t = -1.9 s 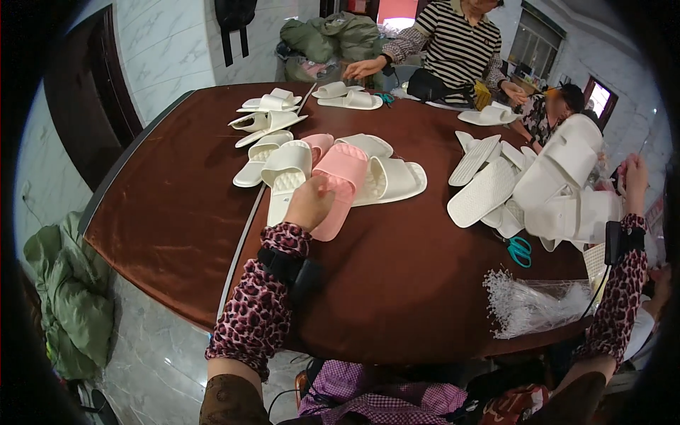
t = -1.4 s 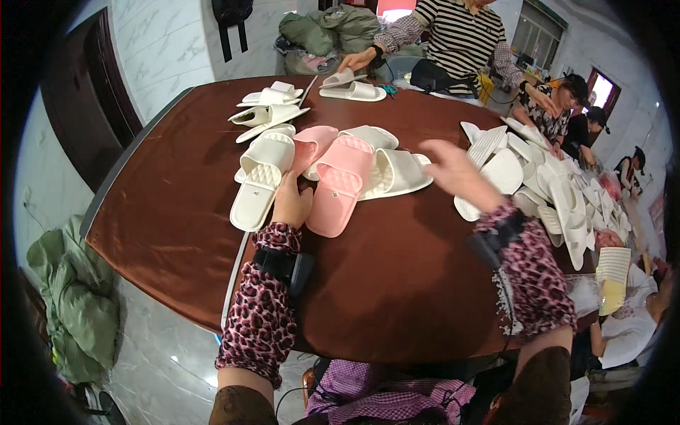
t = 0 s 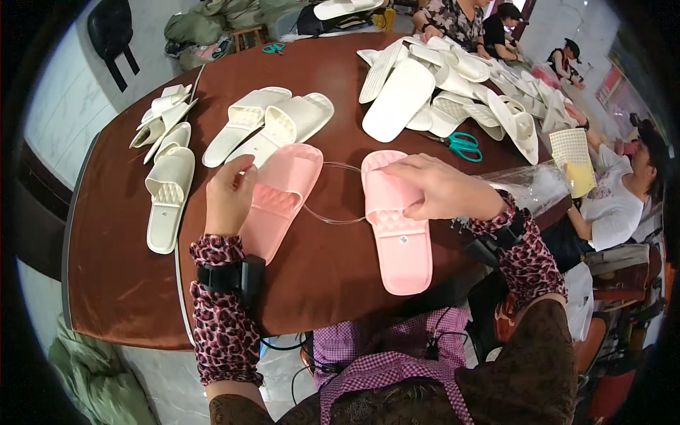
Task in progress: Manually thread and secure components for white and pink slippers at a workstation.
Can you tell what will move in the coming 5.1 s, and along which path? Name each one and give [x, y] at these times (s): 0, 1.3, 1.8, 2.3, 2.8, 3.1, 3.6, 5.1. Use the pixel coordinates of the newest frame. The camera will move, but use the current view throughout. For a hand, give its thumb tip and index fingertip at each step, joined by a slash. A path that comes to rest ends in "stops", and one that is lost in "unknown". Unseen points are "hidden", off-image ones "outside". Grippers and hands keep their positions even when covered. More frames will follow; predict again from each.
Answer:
pink slipper with size sticker: [396, 221] [374, 224] stops
teal-handled scissors: [457, 143] [459, 153] [460, 148] [465, 128] [407, 181] [387, 227] [366, 266] [389, 233]
clear plastic loop tie: [331, 220] [328, 228] [322, 228] [324, 229] [323, 226] [322, 218] [317, 217] hidden
left hand: [253, 174]/[248, 162] [306, 238]/[310, 236] [298, 237]/[302, 240] [299, 239]/[302, 240] [298, 238]/[303, 239] [297, 225]/[300, 227] [293, 217]/[297, 224] [215, 374]/[223, 376]
right hand: [412, 210]/[390, 170] [471, 157]/[460, 138] [453, 156]/[448, 135] [460, 121]/[461, 128] [428, 160]/[401, 176] [416, 208]/[377, 222] [388, 261]/[350, 271] [398, 228]/[393, 244]

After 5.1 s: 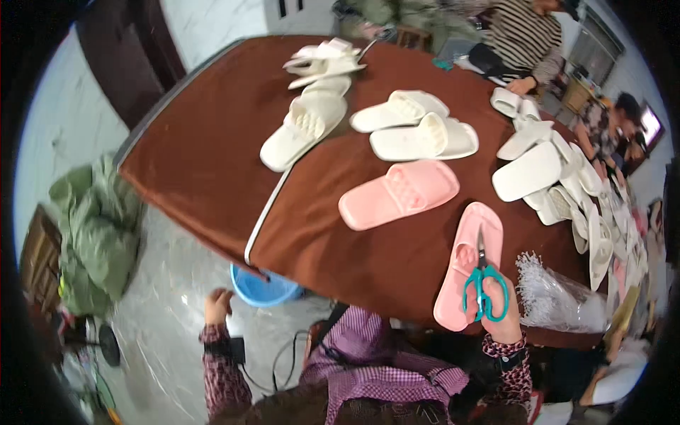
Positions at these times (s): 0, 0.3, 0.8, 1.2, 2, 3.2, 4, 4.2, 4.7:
pink slipper: [399, 194] [399, 194] [399, 194] [399, 194] [405, 189] [421, 231] stops
teal-handled scissors: [484, 278] [494, 278] [486, 279] [524, 266] [548, 244] [558, 251] stops
clear plastic loop tie: hidden hidden hidden hidden hidden hidden [525, 282] [510, 300] [500, 296]
left hand: [225, 294]/[230, 300] [241, 276]/[244, 279] [229, 267]/[227, 263] [190, 223]/[187, 210] [369, 232]/[388, 195] [387, 272]/[388, 248] [399, 272]/[400, 255] [425, 303]/[426, 290] [416, 283]/[414, 279]
right hand: [490, 279]/[475, 289] [500, 270]/[479, 267] [489, 274]/[472, 276] [519, 273]/[525, 246] [556, 250]/[557, 238] [515, 291]/[517, 286] [505, 290]/[510, 286] [447, 324]/[454, 308] [451, 315]/[457, 304]

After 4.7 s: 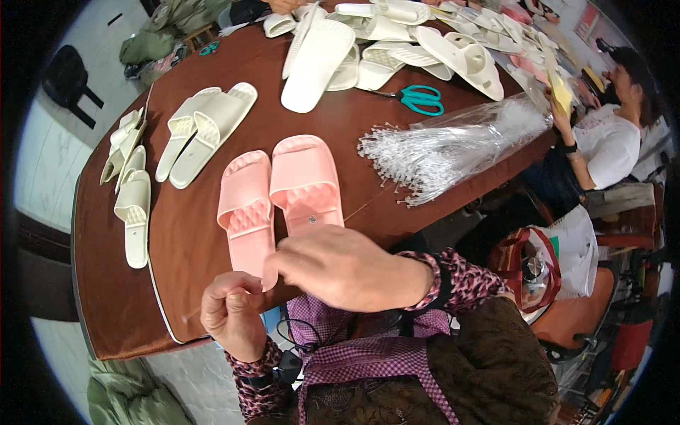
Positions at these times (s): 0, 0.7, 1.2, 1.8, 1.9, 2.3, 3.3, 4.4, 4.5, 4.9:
clear plastic loop tie: [348, 216] [279, 260] [294, 297] [307, 326] [304, 312] [287, 235] [254, 151] [218, 174] [217, 173] [231, 149]
left hand: [238, 290]/[243, 283] [225, 296]/[224, 298] [278, 309]/[272, 299] [299, 340]/[291, 334] [297, 324]/[290, 317] [279, 249]/[274, 247] [286, 235]/[283, 229] [285, 234]/[280, 230] [285, 234]/[280, 229] [257, 222]/[257, 199]
right hand: [303, 283]/[295, 272] [335, 260]/[326, 247] [331, 287]/[312, 273] [342, 320]/[324, 311] [337, 301]/[323, 291] [324, 225]/[308, 214] [258, 138]/[265, 137] [228, 179]/[236, 180] [224, 177]/[233, 180] [230, 121]/[233, 129]

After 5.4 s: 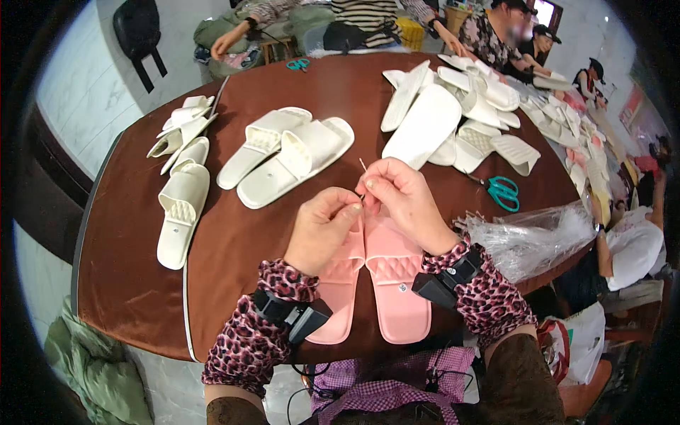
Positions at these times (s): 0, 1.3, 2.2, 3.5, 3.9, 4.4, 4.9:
pink slipper with size sticker: [396, 271] [396, 271] [396, 271] [446, 139] [535, 125] stops
pink slipper: [335, 271] [335, 271] [335, 271] [516, 160] [533, 112] stops
clear plastic loop tie: [362, 195] [346, 203] [348, 208] hidden hidden hidden hidden
white slipper: [182, 214] [182, 214] [182, 214] [182, 214] [195, 200] [229, 212] [297, 221]
white slipper: [191, 153] [191, 153] [191, 153] [191, 153] [191, 153] [208, 153] [288, 133]
left hand: [360, 206]/[363, 200] [334, 201]/[337, 199] [340, 210]/[342, 208] [295, 189]/[295, 184] [185, 199]/[166, 189] [202, 193]/[201, 190] [265, 192]/[264, 191]
right hand: [370, 180]/[366, 181] [357, 207]/[355, 208] [355, 212]/[363, 213] [529, 48]/[526, 53] [539, 99]/[535, 92] [443, 176]/[437, 161] [347, 151]/[341, 140]

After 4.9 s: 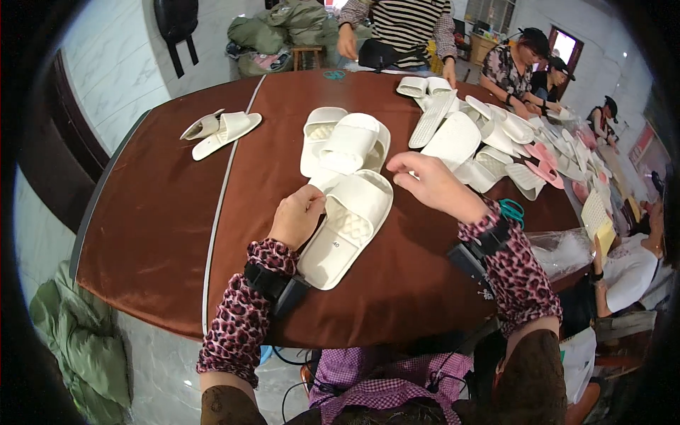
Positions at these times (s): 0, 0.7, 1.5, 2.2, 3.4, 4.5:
white slipper: [345, 228] [310, 213] [306, 214] [423, 85] [499, 183] [499, 183]
white slipper: [345, 152] [312, 161] [327, 163] [373, 49] [531, 182] [531, 182]
white slipper: [377, 143] [376, 144] [493, 154] [588, 223] [415, 215] [409, 218]
white slipper: [319, 136] [319, 136] [441, 171] [575, 248] [393, 271] [366, 259]
left hand: [318, 200]/[315, 198] [263, 183]/[271, 185] [265, 185]/[273, 188] [416, 67]/[418, 68] [301, 220]/[292, 195] [373, 241]/[380, 231]
right hand: [398, 177]/[392, 167] [397, 128]/[398, 124] [524, 134]/[519, 114] [619, 216]/[623, 196] [458, 189]/[456, 165] [513, 220]/[519, 208]

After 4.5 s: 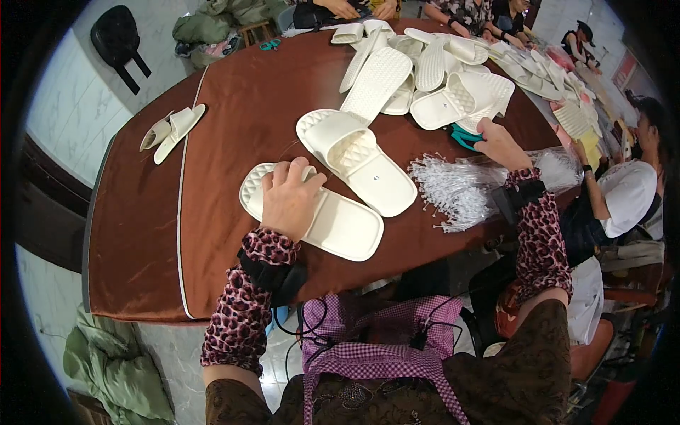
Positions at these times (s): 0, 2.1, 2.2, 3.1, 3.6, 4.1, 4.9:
teal-handled scissors: [463, 135] [426, 227] [427, 229] [412, 202] [412, 191] [362, 196] [353, 204]
white slipper: [311, 212] [315, 240] stops
left hand: [314, 192]/[319, 181] [277, 412]/[283, 411] [277, 411]/[283, 411] [277, 397]/[283, 396] [271, 396]/[278, 394] [110, 312]/[117, 319] [174, 139]/[171, 138]
right hand: [477, 144]/[481, 130] [431, 259]/[417, 237] [431, 261]/[417, 238] [408, 228]/[403, 206] [404, 221]/[408, 199] [360, 221]/[367, 188] [351, 221]/[352, 195]

